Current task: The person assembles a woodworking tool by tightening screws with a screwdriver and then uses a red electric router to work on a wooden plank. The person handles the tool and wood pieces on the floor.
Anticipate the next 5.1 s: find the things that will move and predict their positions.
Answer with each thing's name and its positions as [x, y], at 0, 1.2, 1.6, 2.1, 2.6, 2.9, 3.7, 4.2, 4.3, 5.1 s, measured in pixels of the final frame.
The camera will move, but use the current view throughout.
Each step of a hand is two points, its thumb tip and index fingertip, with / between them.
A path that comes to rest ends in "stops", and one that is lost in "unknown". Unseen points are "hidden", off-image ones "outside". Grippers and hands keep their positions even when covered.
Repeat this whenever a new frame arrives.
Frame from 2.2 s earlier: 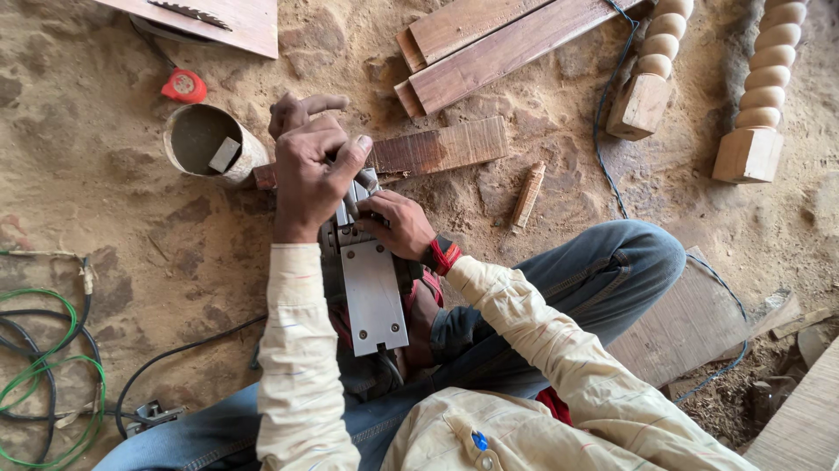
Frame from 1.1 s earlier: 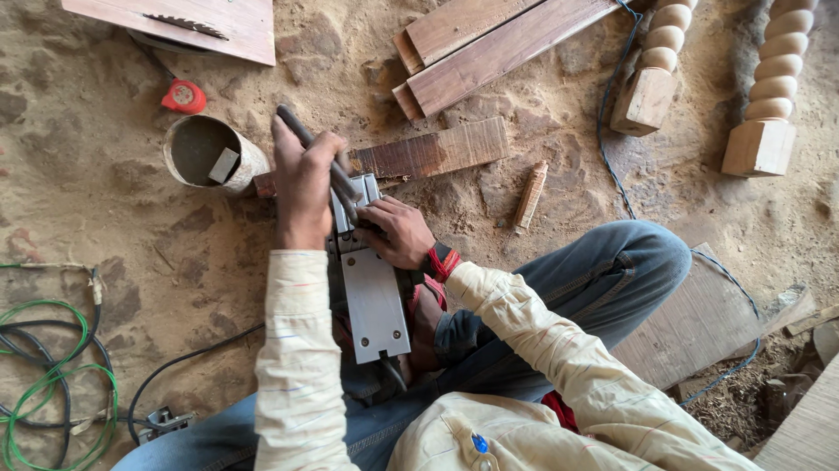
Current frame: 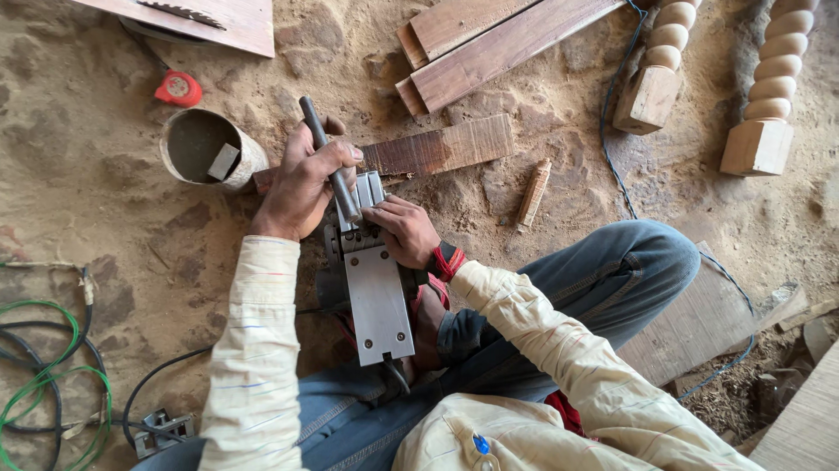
metal T-handle socket wrench: [329, 161] [349, 230] [296, 215] [324, 213] [308, 191] [322, 192] [305, 201] [309, 202] [309, 197] [297, 193]
green electric planer with silver sole: [374, 276] [380, 280] [377, 282] [376, 283] [377, 281] [380, 281] [378, 280] [351, 293] [345, 292] [378, 278]
left hand: [350, 151]/[341, 129] [379, 224]/[366, 192] [303, 179]/[276, 179] [335, 178]/[317, 165] [321, 212]/[313, 179] [336, 209]/[320, 197] [336, 218]/[322, 211] [336, 169]/[228, 208] [336, 173]/[225, 196] [308, 161]/[227, 166]
right hand: [388, 232]/[364, 209] [386, 252]/[377, 232] [367, 243]/[353, 233] [366, 255]/[353, 231] [355, 240]/[352, 224] [356, 245]/[352, 223] [355, 246]/[352, 230] [359, 254]/[351, 231] [358, 253]/[350, 231] [378, 211]/[389, 177]

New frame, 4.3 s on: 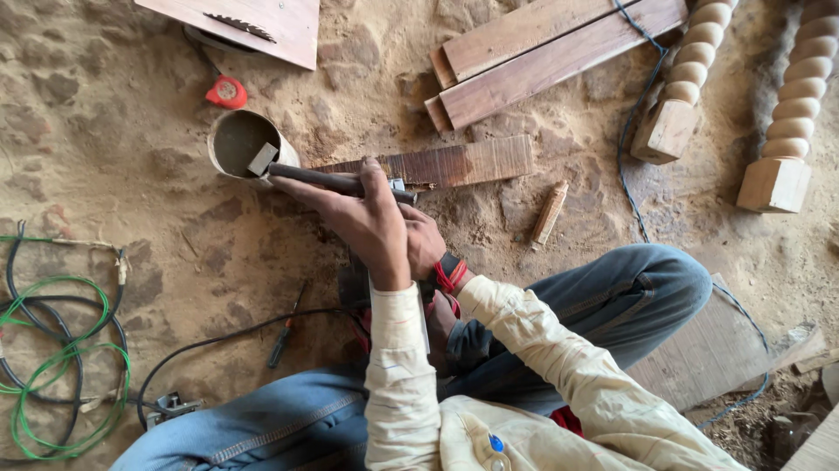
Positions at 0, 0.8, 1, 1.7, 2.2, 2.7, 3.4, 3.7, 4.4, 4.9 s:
metal T-handle socket wrench: [341, 183] [331, 180] [331, 189] [347, 185] [345, 187] [342, 195] [347, 192] [350, 172] [349, 167] [364, 178]
green electric planer with silver sole: [363, 285] [395, 277] [393, 276] [404, 270] [395, 270] [395, 273] [401, 276] [409, 277] [398, 277] [411, 277]
left hand: [367, 162]/[268, 175] [344, 151]/[272, 151] [347, 171]/[292, 151] [356, 163]/[303, 145] [357, 174]/[294, 145] [364, 182]/[304, 150] [358, 165]/[316, 148] [359, 138]/[316, 145] [368, 150]/[320, 145] [375, 146]/[330, 147]
right hand: [379, 249]/[373, 228] [400, 213]/[413, 183] [399, 220]/[407, 188] [398, 225]/[416, 194] [402, 230]/[407, 206] [411, 236]/[410, 211] [412, 236]/[410, 214] [409, 238]/[409, 214] [407, 239]/[410, 214] [418, 234]/[410, 214]

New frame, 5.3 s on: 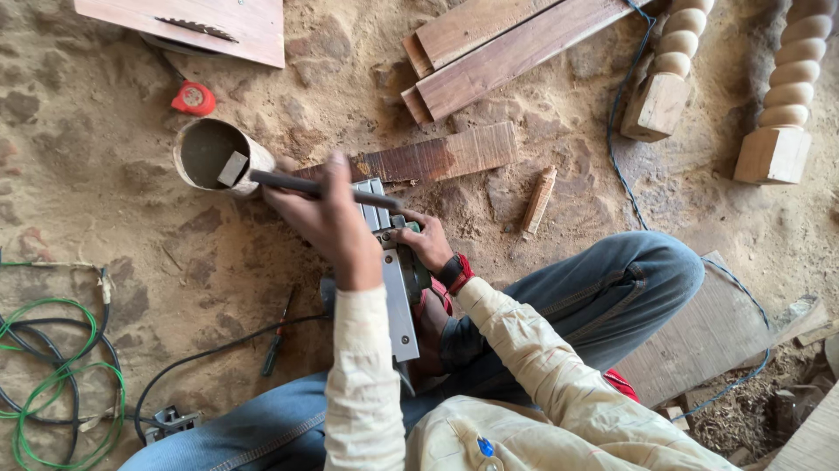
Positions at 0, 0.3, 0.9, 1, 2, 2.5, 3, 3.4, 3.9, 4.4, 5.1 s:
metal T-handle socket wrench: [328, 191] [341, 179] [340, 166] [338, 160] [355, 142] [355, 145] [360, 153] [322, 144] [302, 174] [301, 184] [302, 170]
left hand: [328, 152]/[270, 152] [349, 151]/[296, 145] [336, 140]/[305, 131] [337, 130]/[302, 128] [372, 107]/[322, 106] [374, 130]/[349, 117] [380, 133]/[354, 121] [343, 108]/[302, 98] [317, 144]/[282, 139] [318, 151]/[283, 144] [319, 141]/[290, 136]

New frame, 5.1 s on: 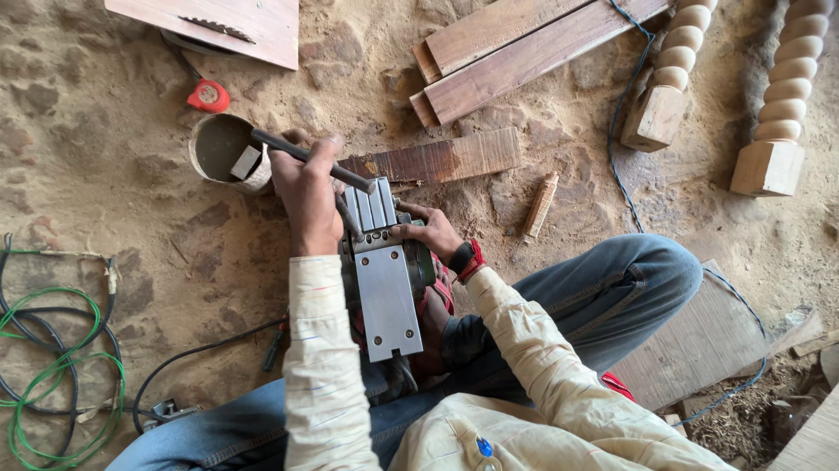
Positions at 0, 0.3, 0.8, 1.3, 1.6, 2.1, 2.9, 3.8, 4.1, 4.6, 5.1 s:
metal T-handle socket wrench: [312, 161] [307, 165] [307, 171] [227, 175] [127, 282] [180, 263] [192, 256] stops
green electric planer with silver sole: [383, 272] [379, 270] [381, 270] [377, 269] [377, 269] [379, 265] [388, 259] [406, 272] [413, 307] [401, 311] [407, 313]
left hand: [329, 136]/[301, 131] [326, 148]/[300, 134] [329, 159]/[298, 142] [256, 152]/[234, 136] [161, 266]/[117, 257] [183, 260]/[122, 229] [352, 249]/[327, 247] [347, 305]/[349, 281] [351, 378]/[367, 319] [359, 415]/[373, 349] [378, 409]/[381, 373]
right hand: [396, 231]/[397, 205] [397, 230]/[397, 203] [396, 228]/[397, 203] [393, 226]/[397, 201] [394, 225]/[397, 202] [395, 220]/[399, 201] [408, 212]/[402, 210] [462, 238]/[425, 235] [497, 280]/[461, 274] [489, 290]/[457, 285] [487, 298]/[458, 295]

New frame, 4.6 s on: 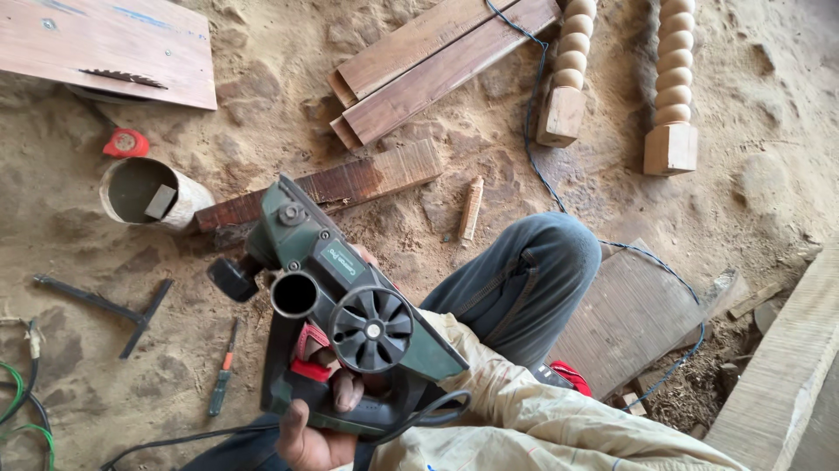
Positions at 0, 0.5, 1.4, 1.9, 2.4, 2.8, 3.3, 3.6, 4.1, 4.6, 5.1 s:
green electric planer with silver sole: [343, 311] [349, 310] [7, 299] outside outside outside outside stops
red circular saw mounted on a plywood board: [111, 52] [111, 52] [111, 52] [111, 52] [111, 52] [130, 13] [121, 2] outside [249, 3] [285, 88] [280, 96]
left hand: [299, 409]/[314, 347] [313, 396]/[317, 363] [3, 330]/outside outside outside outside outside [108, 29]/outside [225, 34]/[214, 7] [277, 152]/[288, 135] [296, 188]/[292, 150]
right hand: [431, 284]/[401, 284] [430, 293]/[402, 293] [351, 210]/[334, 209] [340, 224]/[329, 220] [331, 199]/[325, 196] [54, 32]/outside [137, 45]/outside outside outside [365, 90]/[362, 75] [362, 92]/[354, 73]

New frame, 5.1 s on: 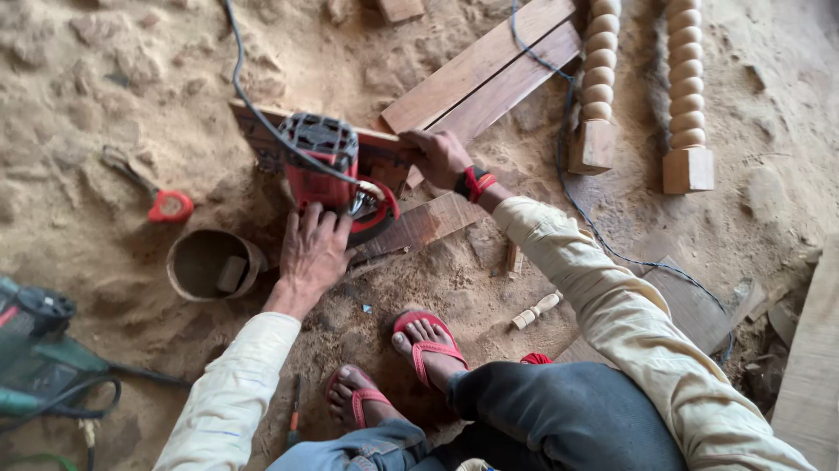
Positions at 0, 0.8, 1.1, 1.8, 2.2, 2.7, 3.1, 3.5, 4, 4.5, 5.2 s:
red circular saw mounted on a plywood board: [328, 167] [327, 182] [322, 179] [326, 183] [333, 186] [333, 186] [333, 186] [333, 186] [333, 186] [341, 191] [331, 186]
green and orange screwdriver: [294, 413] [294, 413] [294, 413] [294, 413] [294, 413] [309, 422] [340, 360] [316, 301] [253, 238] [250, 183] hidden
left hand: [351, 255]/[344, 219] [363, 262]/[358, 222] [365, 266]/[358, 218] [359, 283]/[346, 232] [322, 335]/[317, 341] [315, 444]/[299, 437] [337, 377]/[331, 360] [312, 311]/[300, 300] [281, 250]/[183, 236] [292, 217]/[233, 176] [294, 203]/[286, 173]
right hand: [410, 154]/[401, 137] [400, 156]/[392, 139] [386, 158]/[382, 116] [327, 142]/[319, 135] [470, 148]/[479, 125] [427, 172]/[426, 158] [376, 290]/[365, 273] [372, 299]/[353, 288] [337, 269]/[321, 243] [361, 245]/[348, 226] [360, 238]/[349, 222]

